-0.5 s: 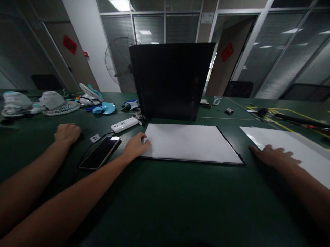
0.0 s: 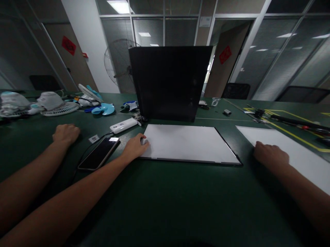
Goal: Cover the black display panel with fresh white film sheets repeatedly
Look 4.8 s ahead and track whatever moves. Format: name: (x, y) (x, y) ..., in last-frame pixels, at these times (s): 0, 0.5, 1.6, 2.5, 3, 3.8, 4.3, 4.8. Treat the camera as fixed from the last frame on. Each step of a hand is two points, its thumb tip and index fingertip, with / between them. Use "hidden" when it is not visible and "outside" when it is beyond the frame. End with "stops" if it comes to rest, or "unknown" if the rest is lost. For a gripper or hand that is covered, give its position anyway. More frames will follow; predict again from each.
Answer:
translucent white film sheet: (288, 149) (283, 144) (194, 143) (186, 143) stops
glossy white film sheet: hidden hidden (284, 153) (284, 153) (284, 153) (278, 150) stops
right hand: (258, 149)/(257, 151) (256, 143)/(255, 142) (218, 151)/(212, 140) (230, 143)/(231, 139) unknown

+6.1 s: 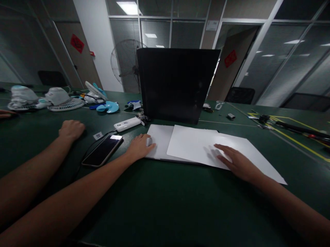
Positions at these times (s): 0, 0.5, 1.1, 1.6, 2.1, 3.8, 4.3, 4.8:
black display panel: hidden hidden hidden hidden hidden (205, 152) (234, 161) (258, 169)
glossy white film sheet: (217, 148) (206, 147) (196, 146) (190, 145) (189, 145) (204, 148) (235, 154) (258, 158)
left hand: (155, 144)/(150, 138) (155, 144)/(151, 138) (155, 144)/(151, 139) (149, 141)/(150, 137) (150, 142)/(150, 138) (190, 169)/(194, 174) unknown

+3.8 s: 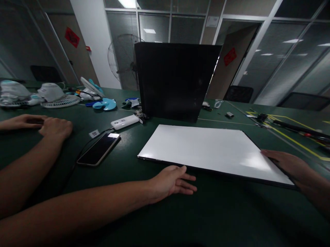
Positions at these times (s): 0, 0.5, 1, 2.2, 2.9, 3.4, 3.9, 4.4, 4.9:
black display panel: (204, 151) (232, 160) (256, 168) (199, 162) (190, 147) stops
glossy white film sheet: (204, 148) (233, 153) (257, 158) hidden (278, 145) (219, 136) (201, 148) (194, 146) (192, 145)

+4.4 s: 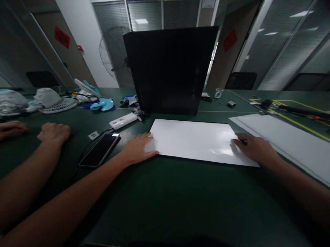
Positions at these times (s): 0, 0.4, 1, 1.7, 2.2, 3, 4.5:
matte white film sheet: hidden hidden hidden (290, 141) (290, 141) (293, 143) (195, 140)
translucent white film sheet: hidden (283, 140) (280, 135) (204, 140) (192, 139) (192, 139) hidden
right hand: (235, 139)/(238, 136) (260, 135)/(271, 131) (268, 136)/(269, 136) (214, 164)/(202, 151) (250, 137)/(259, 133) (264, 140)/(264, 144) (239, 139)/(243, 137)

